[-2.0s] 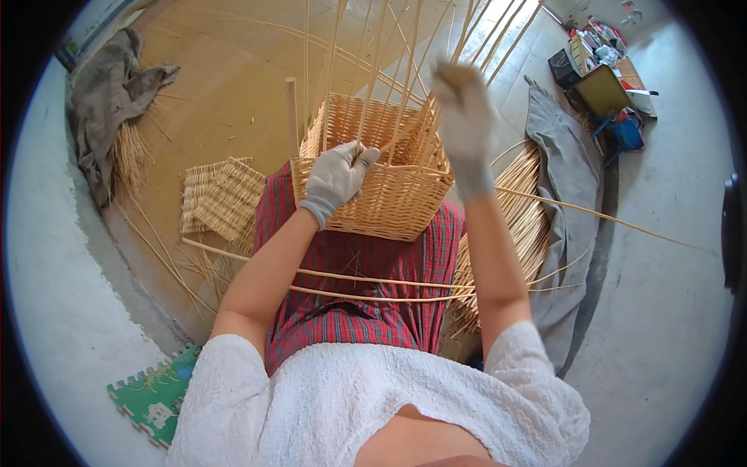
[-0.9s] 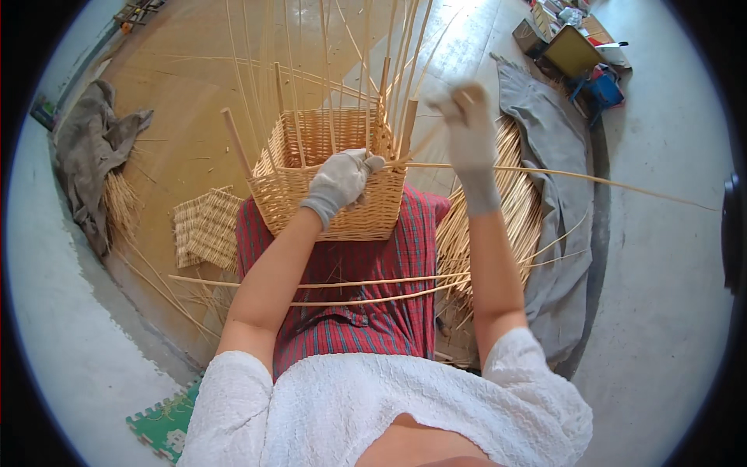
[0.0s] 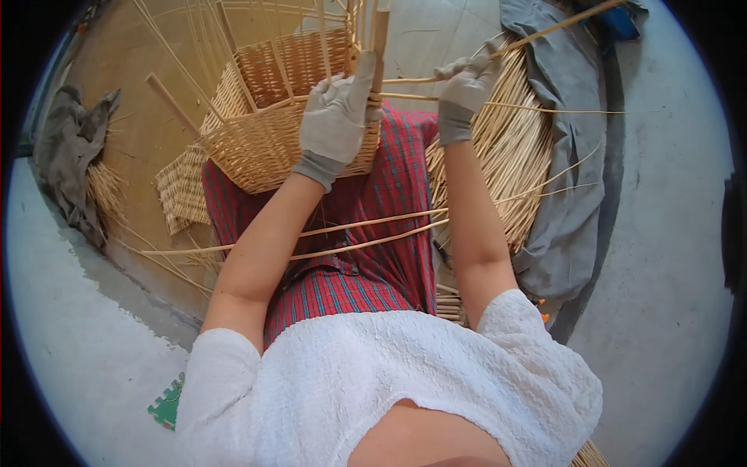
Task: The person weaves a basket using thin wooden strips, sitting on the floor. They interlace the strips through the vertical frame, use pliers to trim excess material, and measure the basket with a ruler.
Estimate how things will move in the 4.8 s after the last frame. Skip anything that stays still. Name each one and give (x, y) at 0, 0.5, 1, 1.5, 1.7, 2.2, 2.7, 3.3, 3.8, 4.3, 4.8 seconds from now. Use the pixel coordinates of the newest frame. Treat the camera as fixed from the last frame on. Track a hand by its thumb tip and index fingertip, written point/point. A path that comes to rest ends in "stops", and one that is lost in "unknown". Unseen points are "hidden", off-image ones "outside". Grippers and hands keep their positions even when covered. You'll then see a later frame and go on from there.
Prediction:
thin wicker strip: (514, 47) (241, 197) outside hidden hidden hidden hidden hidden hidden hidden hidden
thin wicker strip: (368, 222) (368, 222) (368, 222) (333, 207) (348, 174) (493, 80) (495, 82) (482, 48) (464, 80) (518, 73) (341, 12)
left hand: (377, 107)/(369, 53) (347, 89)/(337, 60) outside (282, 230)/(280, 220) (284, 203)/(284, 198) (196, 136)/(191, 121) (212, 133)/(210, 112) (255, 104)/(254, 108) (259, 98)/(260, 114) (253, 83)/(245, 79) (316, 77)/(311, 103)
right hand: (486, 56)/(492, 40) (345, 77)/(357, 33) (349, 67)/(381, 55) (351, 102)/(371, 82) (302, 207)/(298, 194) (421, 81)/(425, 69) (424, 79)/(428, 77) (397, 43)/(403, 41) (378, 71)/(380, 52) (413, 77)/(419, 66) outside

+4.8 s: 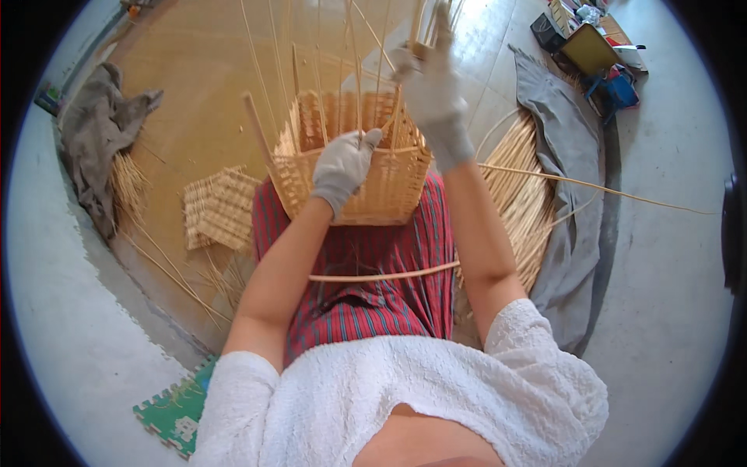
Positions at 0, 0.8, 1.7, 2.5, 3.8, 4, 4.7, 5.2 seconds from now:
thin wicker strip: (391, 276) (412, 247) (333, 310) (426, 157) (446, 145) (469, 127) (485, 110) (536, 147)
left hand: (385, 135)/(371, 156) (309, 243)/(308, 226) (297, 178)/(289, 144) (237, 106)/(284, 129) (313, 135)/(289, 140) (295, 129)/(278, 129) (354, 145)/(352, 146) (357, 102)/(342, 77)
right hand: (415, 72)/(448, 30) (394, 228)/(361, 236) (255, 260)/(247, 234) (360, 156)/(371, 155) (349, 158)/(349, 153) (407, 136)/(419, 128) (435, 125)/(442, 104) (463, 144)/(474, 135)

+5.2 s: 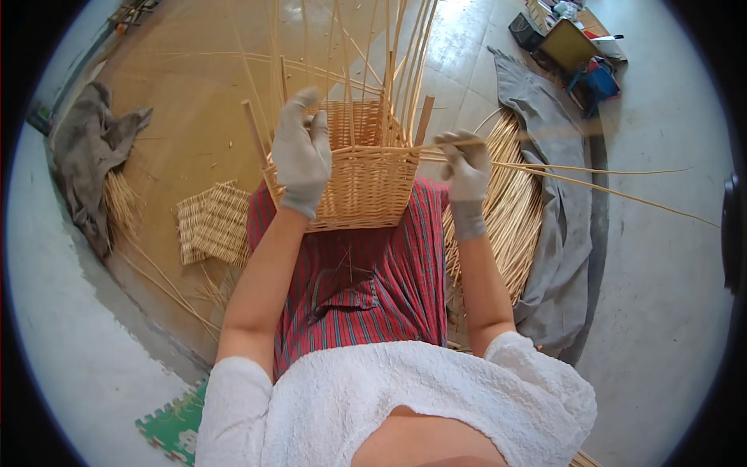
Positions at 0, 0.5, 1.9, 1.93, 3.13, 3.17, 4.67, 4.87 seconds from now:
woven wicker basket: (348, 167) (338, 168) (350, 190) (350, 188) (365, 146) (366, 146) (336, 160) (337, 163)
thin wicker strip: (508, 137) (427, 85) hidden hidden hidden hidden hidden hidden
bunch of wicker strips: hidden hidden hidden hidden (450, 198) (451, 201) (481, 197) (432, 164)
left hand: (335, 111)/(319, 88) (393, 144)/(386, 154) (387, 97)/(401, 103) (385, 98)/(399, 103) (395, 152)/(357, 113) (394, 152)/(357, 113) (348, 171)/(344, 146) (358, 186)/(358, 169)
right hand: (439, 142)/(448, 132) (427, 90)/(434, 90) (383, 164)/(376, 151) (378, 167)/(378, 151) (427, 210)/(445, 210) (431, 212)/(446, 211) (490, 181)/(487, 181) (442, 157)/(433, 154)

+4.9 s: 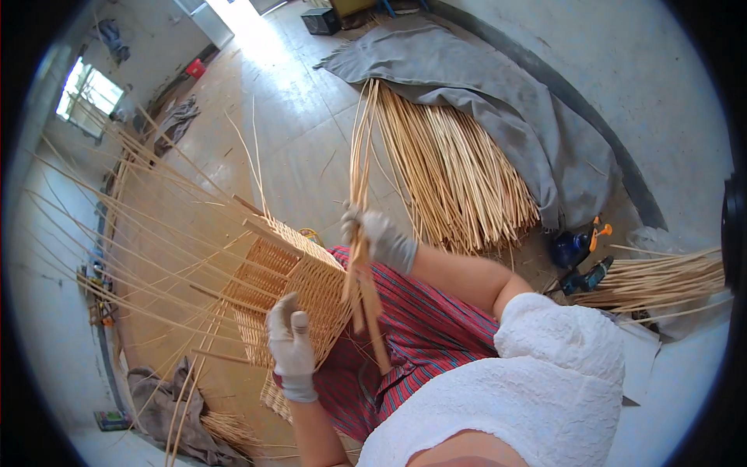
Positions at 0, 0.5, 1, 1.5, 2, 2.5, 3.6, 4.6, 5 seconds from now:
woven wicker basket: (289, 298) (285, 305) (285, 305) (285, 305) (285, 305) (274, 316) (278, 308) (264, 321) (278, 310)
bunch of wicker strips: (360, 210) (376, 242) (360, 257) (360, 327) stops
thin wicker strip: hidden hidden hidden (370, 262) (341, 270) (360, 181) (233, 200) (276, 378) (205, 361)
left hand: (302, 310)/(295, 295) (367, 401)/(363, 397) (337, 407)/(322, 387) (321, 361)/(315, 346) (319, 328)/(319, 323) (293, 307)/(262, 297) (290, 265)/(297, 266) (292, 268)/(261, 261) (239, 280)/(242, 275)
right hand: (351, 205)/(345, 210) (352, 262)/(347, 279) (329, 330)/(337, 355) (331, 358)/(328, 352) (333, 257)/(329, 245) (350, 185)/(352, 178) (244, 204)/(238, 199) (281, 303)/(270, 290) (292, 271)/(287, 244)

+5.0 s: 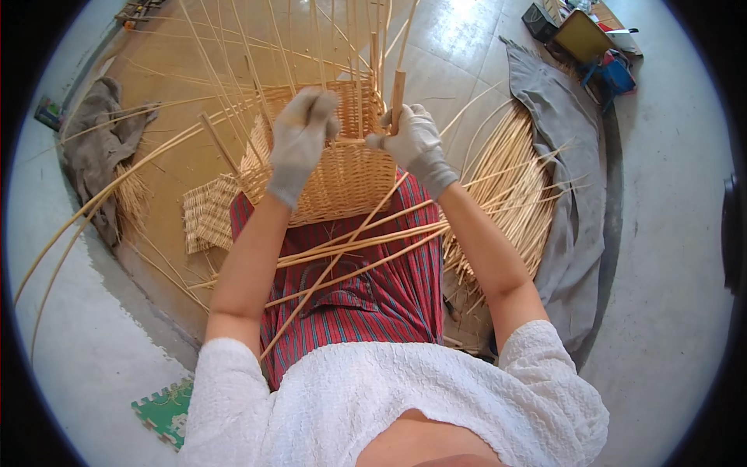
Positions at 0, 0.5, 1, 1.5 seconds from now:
thin wicker strip: (371, 216) (363, 224) (384, 218) (483, 137)
left hand: (337, 98)/(338, 97) (364, 212)/(351, 201) (346, 258)/(348, 252) (314, 164)/(312, 153)
right hand: (369, 140)/(390, 117) (383, 115)/(396, 107) (415, 179)/(409, 185) (447, 139)/(449, 132)

